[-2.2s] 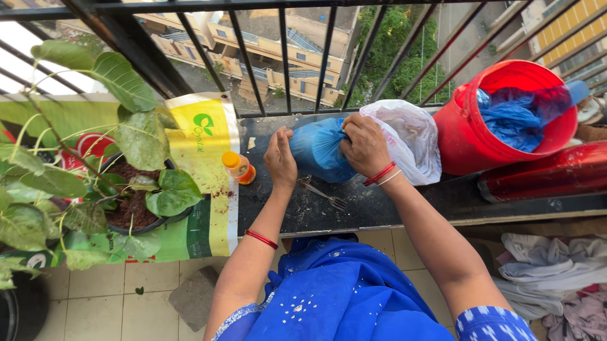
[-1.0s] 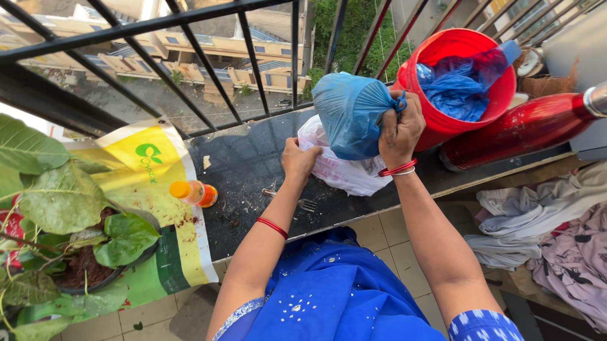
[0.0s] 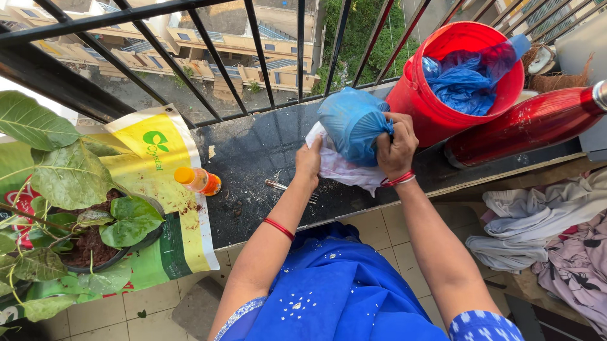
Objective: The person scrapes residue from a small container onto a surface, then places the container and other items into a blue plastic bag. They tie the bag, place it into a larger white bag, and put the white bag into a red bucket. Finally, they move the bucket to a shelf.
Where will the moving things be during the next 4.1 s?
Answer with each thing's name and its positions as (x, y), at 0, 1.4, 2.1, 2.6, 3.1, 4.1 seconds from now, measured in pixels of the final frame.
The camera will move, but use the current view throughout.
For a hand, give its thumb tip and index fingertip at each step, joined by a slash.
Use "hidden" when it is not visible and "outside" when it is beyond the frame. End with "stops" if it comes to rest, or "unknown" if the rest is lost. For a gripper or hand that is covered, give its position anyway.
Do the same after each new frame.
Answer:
filled blue plastic bag: (354, 125) (344, 166) (332, 178) (339, 151) (339, 151) (363, 116)
white plastic bag with pink print: (343, 165) (339, 175) (333, 178) (336, 157) (332, 158) (359, 127)
left hand: (320, 137)/(324, 140) (332, 120)/(329, 121) (339, 119)/(333, 123) (320, 149)/(300, 162) (309, 150)/(297, 165) (333, 128)/(346, 124)
right hand: (384, 127)/(384, 121) (356, 171)/(363, 144) (320, 163)/(328, 131) (375, 142)/(379, 138) (365, 149)/(366, 143) (347, 140)/(346, 130)

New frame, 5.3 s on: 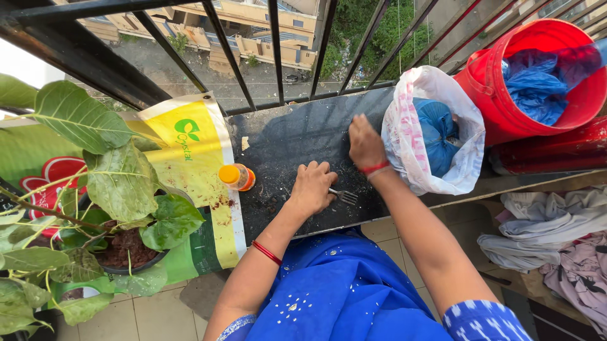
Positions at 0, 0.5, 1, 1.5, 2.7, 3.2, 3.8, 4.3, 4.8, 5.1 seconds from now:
metal fork: (334, 192) (328, 172) (322, 170) (301, 173) stops
left hand: (332, 198)/(333, 184) (323, 180)/(318, 178) (321, 174)/(316, 171) (319, 167)/(314, 165) (229, 217)/(234, 217) (326, 185)/(321, 182) (334, 175)/(329, 175) (266, 199)/(265, 196) (196, 223)/(205, 222) (222, 219)/(224, 216)
right hand: (354, 131)/(351, 125) (343, 118)/(337, 110) (377, 160)/(372, 153) (350, 168)/(352, 168) (145, 229)/(146, 224) (359, 153)/(360, 156) (366, 149)/(371, 153) (269, 180)/(275, 178) (86, 236)/(86, 232) (155, 228)/(148, 224)

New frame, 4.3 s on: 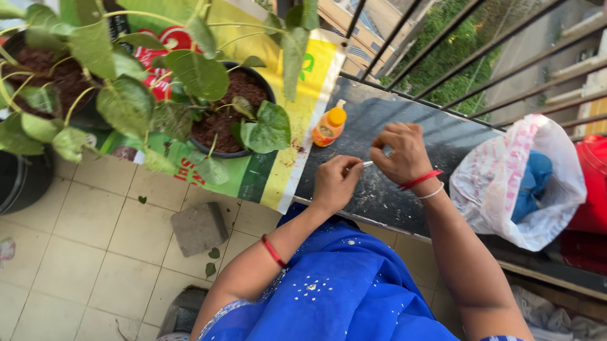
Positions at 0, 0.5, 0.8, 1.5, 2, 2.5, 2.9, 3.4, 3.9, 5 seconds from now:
left hand: (361, 166)/(358, 164) (300, 155)/(305, 159) (323, 162)/(324, 161) (388, 185)/(387, 180) (392, 186)/(392, 181) (405, 192)/(404, 188) (394, 188)/(392, 183) (237, 149)/(241, 148) (9, 72)/(9, 64) (267, 156)/(270, 150)
right hand: (375, 149)/(379, 151) (237, 114)/(237, 112) (297, 132)/(296, 126) (424, 182)/(425, 181) (436, 187)/(435, 190) (424, 197)/(425, 198) (419, 187)/(419, 189) (248, 155)/(251, 152) (37, 35)/(32, 33) (279, 157)/(274, 147)

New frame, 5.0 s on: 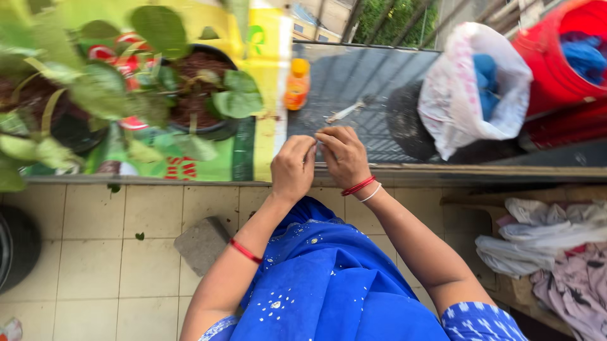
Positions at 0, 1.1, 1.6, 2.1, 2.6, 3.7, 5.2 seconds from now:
left hand: (313, 147)/(314, 141) (374, 132)/(373, 128) (393, 115)/(389, 108) (392, 104)/(388, 104) (369, 109)/(366, 111) (356, 99)/(353, 102) (328, 93)/(328, 95)
right hand: (323, 145)/(317, 136) (397, 110)/(398, 105) (390, 102)/(391, 102) (398, 95)/(400, 95) (388, 96)/(386, 97) (351, 90)/(347, 96) (330, 84)/(328, 86)

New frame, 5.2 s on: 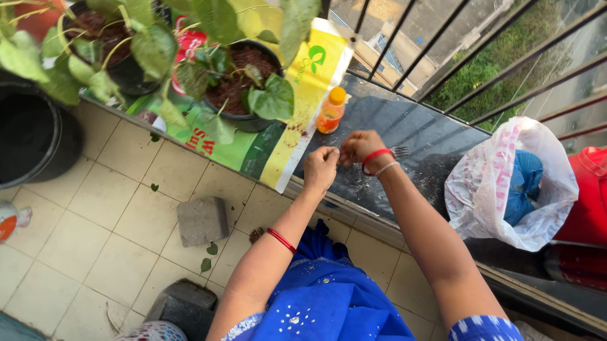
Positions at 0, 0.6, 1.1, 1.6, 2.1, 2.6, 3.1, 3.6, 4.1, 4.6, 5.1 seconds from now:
small orange bottle: (331, 111) (331, 111) (331, 111) (331, 111) (331, 111) (331, 111) (331, 111) (319, 88) (292, 124) (410, 153) (410, 153)
left hand: (336, 151)/(338, 152) (235, 144)/(243, 140) (108, 113)/(122, 105) outside/(8, 9) outside/(16, 2) (43, 112)/(56, 104) (274, 134)/(275, 127) (288, 146)/(282, 139) (283, 164)/(277, 147) (345, 180)/(345, 165) (439, 160)/(423, 148)
right hand: (345, 144)/(343, 145) (244, 142)/(243, 140) (132, 108)/(127, 106) outside outside (36, 121)/(32, 104) (289, 128)/(299, 118) (319, 102)/(341, 83) (305, 132)/(321, 124) (357, 178)/(385, 164) (448, 193)/(507, 193)

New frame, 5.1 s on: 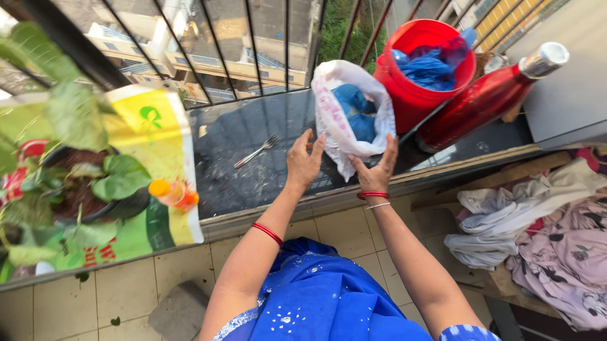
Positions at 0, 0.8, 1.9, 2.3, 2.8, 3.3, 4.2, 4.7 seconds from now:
filled blue plastic bag: (356, 110) (389, 77) hidden hidden hidden hidden hidden hidden
white plastic bag with pink print: (352, 116) (381, 105) (367, 146) (373, 142) (390, 137) (416, 132) (447, 78) (401, 48)
red bucket with blue plastic inside: (424, 71) (424, 71) (424, 71) (424, 71) (424, 71) (401, 82) (358, 85) (364, 110)
left hand: (324, 138)/(310, 130) (348, 95)/(350, 85) (368, 124)/(349, 132) (343, 106)/(346, 114) (346, 115)/(344, 117) (369, 111)/(379, 100) (357, 97)/(341, 120) (340, 105)/(338, 107)
right hand: (349, 158)/(390, 135) (398, 136)/(404, 127) (340, 155)/(352, 114) (349, 144)/(361, 131) (382, 130)/(389, 132) (410, 119)/(415, 119) (467, 35)/(463, 40) (418, 11)/(417, 27)

